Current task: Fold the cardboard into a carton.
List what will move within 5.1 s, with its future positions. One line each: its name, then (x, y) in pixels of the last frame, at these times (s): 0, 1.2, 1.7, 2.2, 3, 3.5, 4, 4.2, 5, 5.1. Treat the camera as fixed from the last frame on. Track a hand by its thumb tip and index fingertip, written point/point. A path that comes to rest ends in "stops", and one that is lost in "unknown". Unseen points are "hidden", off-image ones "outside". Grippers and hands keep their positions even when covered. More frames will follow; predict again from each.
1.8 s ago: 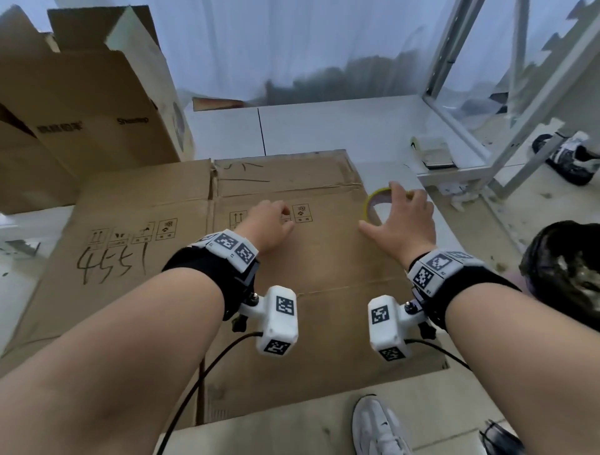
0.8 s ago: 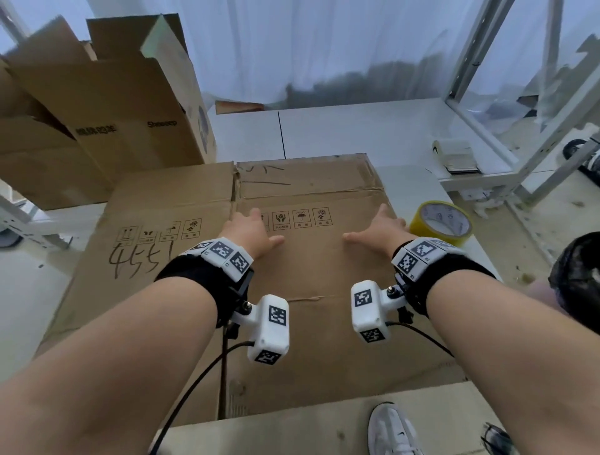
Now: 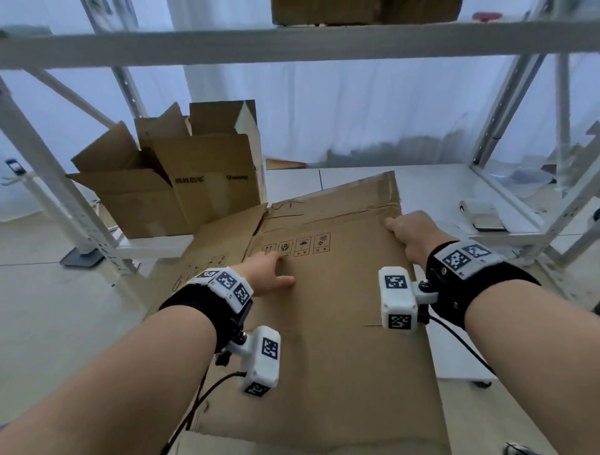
large brown cardboard carton: (309, 310) outside outside hidden outside (181, 121) (255, 289) (259, 285) (235, 275) (231, 268)
right hand: (383, 224)/(386, 228) outside outside unknown

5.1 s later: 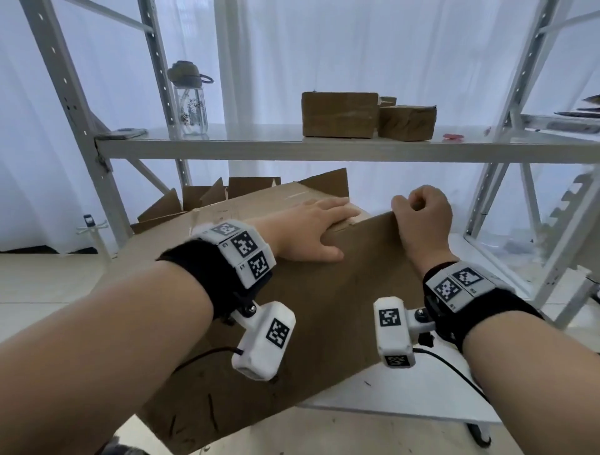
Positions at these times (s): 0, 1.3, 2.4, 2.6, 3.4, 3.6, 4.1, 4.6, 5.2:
large brown cardboard carton: (286, 296) (286, 313) (299, 236) (322, 263) (313, 312) (304, 305) (295, 318) (298, 315) (220, 277)
left hand: (345, 252)/(358, 208) (347, 287)/(338, 239) (260, 266)/(300, 202) (240, 280)/(250, 211) (247, 289)/(244, 256) (222, 273)/(236, 236) (221, 254)/(240, 230) (241, 246)/(233, 245) (244, 131)/(245, 149)
right hand: (397, 198)/(407, 210) (411, 267)/(416, 278) (353, 229)/(344, 210) (330, 285)/(325, 255) (330, 275)/(350, 280) (307, 292)/(308, 227) (292, 284)/(309, 226) (296, 273)/(317, 235) (265, 162)/(266, 145)

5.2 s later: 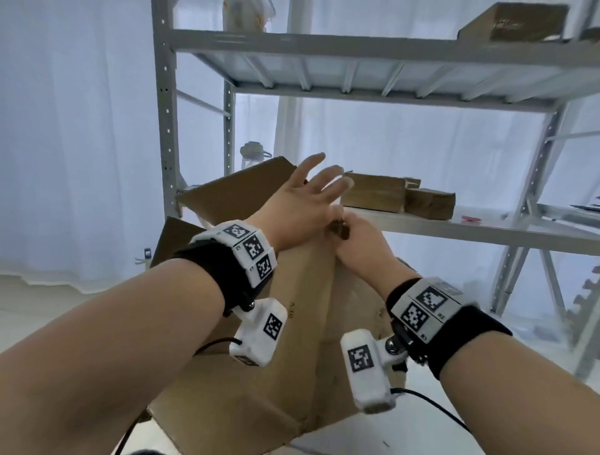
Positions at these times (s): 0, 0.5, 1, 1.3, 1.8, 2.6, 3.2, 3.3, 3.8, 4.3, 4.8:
large brown cardboard carton: (286, 310) (302, 312) (317, 308) (315, 298) (312, 307) (323, 302) (325, 295) (326, 292) (335, 294) (332, 306) (344, 299)
left hand: (321, 212)/(317, 222) (334, 222)/(369, 201) (275, 251)/(259, 205) (243, 241)/(246, 241) (270, 251)/(275, 246) (346, 293)/(299, 253) (331, 283)/(298, 259) (329, 279)/(299, 258) (297, 228)/(283, 225) (319, 233)/(292, 203) (359, 241)/(351, 187)
right hand: (327, 231)/(327, 219) (385, 239)/(383, 239) (414, 251)/(413, 255) (409, 242)/(408, 248) (408, 243)/(407, 247) (422, 238)/(419, 253) (405, 232)/(399, 241) (404, 234)/(397, 234) (410, 237)/(409, 237) (392, 237)/(377, 233) (411, 232)/(393, 215)

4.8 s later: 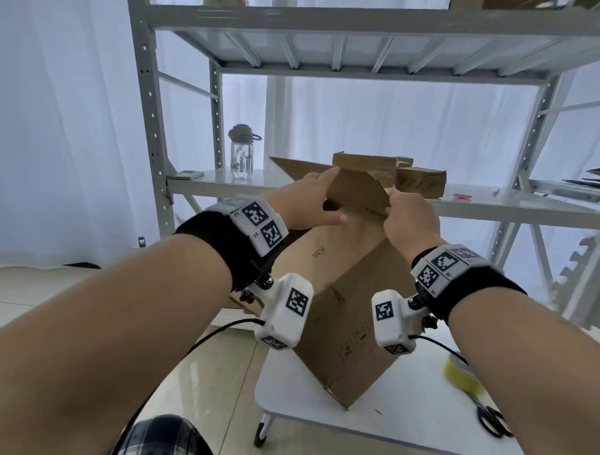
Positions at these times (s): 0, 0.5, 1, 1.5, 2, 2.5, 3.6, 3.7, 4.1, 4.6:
large brown cardboard carton: (333, 277) (354, 297) (366, 302) (337, 302) (340, 306) (332, 301) (327, 303) (315, 303) (310, 301) (298, 288)
left hand: (345, 220)/(337, 166) (342, 278)/(328, 242) (363, 269)/(355, 240) (348, 264)/(339, 256) (323, 257)/(319, 249) (320, 257)/(291, 196) (332, 254)/(332, 255) (309, 243)/(304, 256) (294, 246)/(299, 235) (260, 237)/(274, 233)
right hand: (398, 210)/(380, 193) (416, 210)/(407, 197) (446, 206)/(440, 201) (406, 239)/(405, 219) (364, 254)/(363, 258) (368, 255)/(364, 255) (382, 262)/(385, 249) (367, 261)/(363, 260) (354, 258)/(370, 257) (340, 235)/(353, 227)

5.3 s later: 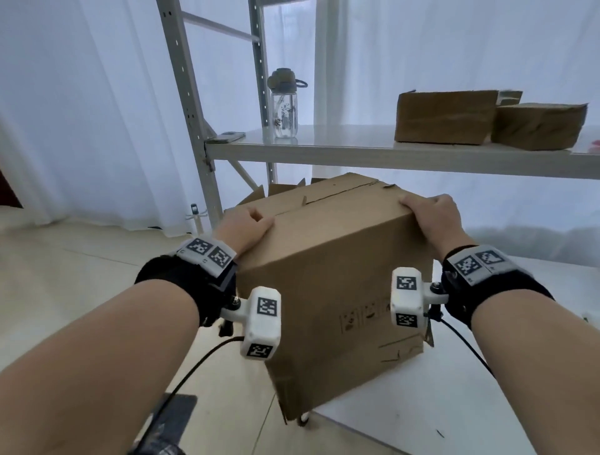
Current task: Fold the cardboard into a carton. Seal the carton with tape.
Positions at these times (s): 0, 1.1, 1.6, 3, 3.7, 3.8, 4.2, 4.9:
large brown cardboard carton: (333, 281) (370, 347) (358, 370) (374, 347) (379, 338) stops
yellow tape roll: (571, 406) (571, 406) (571, 406) (571, 406) (571, 406) (571, 406) (571, 406) (585, 403)
left hand: (269, 215)/(264, 222) (309, 251)/(298, 248) (306, 292)/(298, 279) (347, 270)/(328, 259) (458, 271)/(428, 249) (473, 272)/(445, 245) (555, 313)/(541, 291) (573, 413)/(575, 397)
right hand: (402, 193)/(420, 203) (498, 255)/(522, 284) (434, 294)/(456, 292) (423, 285)/(448, 271) (529, 326)/(521, 315) (544, 334)/(535, 323) (589, 369)/(581, 364) outside

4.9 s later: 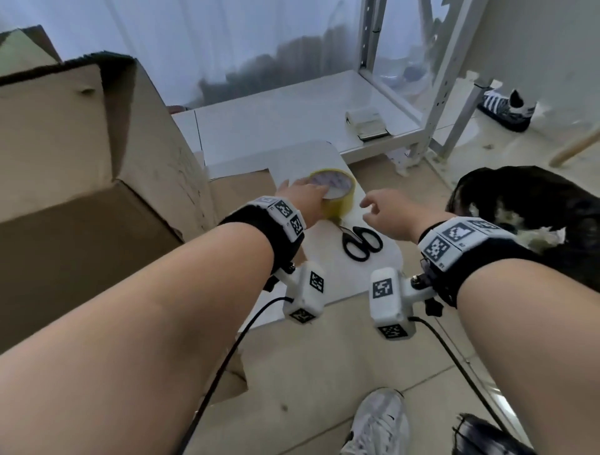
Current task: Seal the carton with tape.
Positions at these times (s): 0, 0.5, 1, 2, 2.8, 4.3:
yellow tape roll: (331, 193) (319, 109) outside outside outside outside
left hand: (322, 208)/(325, 193) (333, 125)/(327, 132) unknown
right hand: (365, 213)/(361, 203) (347, 75)/(333, 81) outside outside outside outside

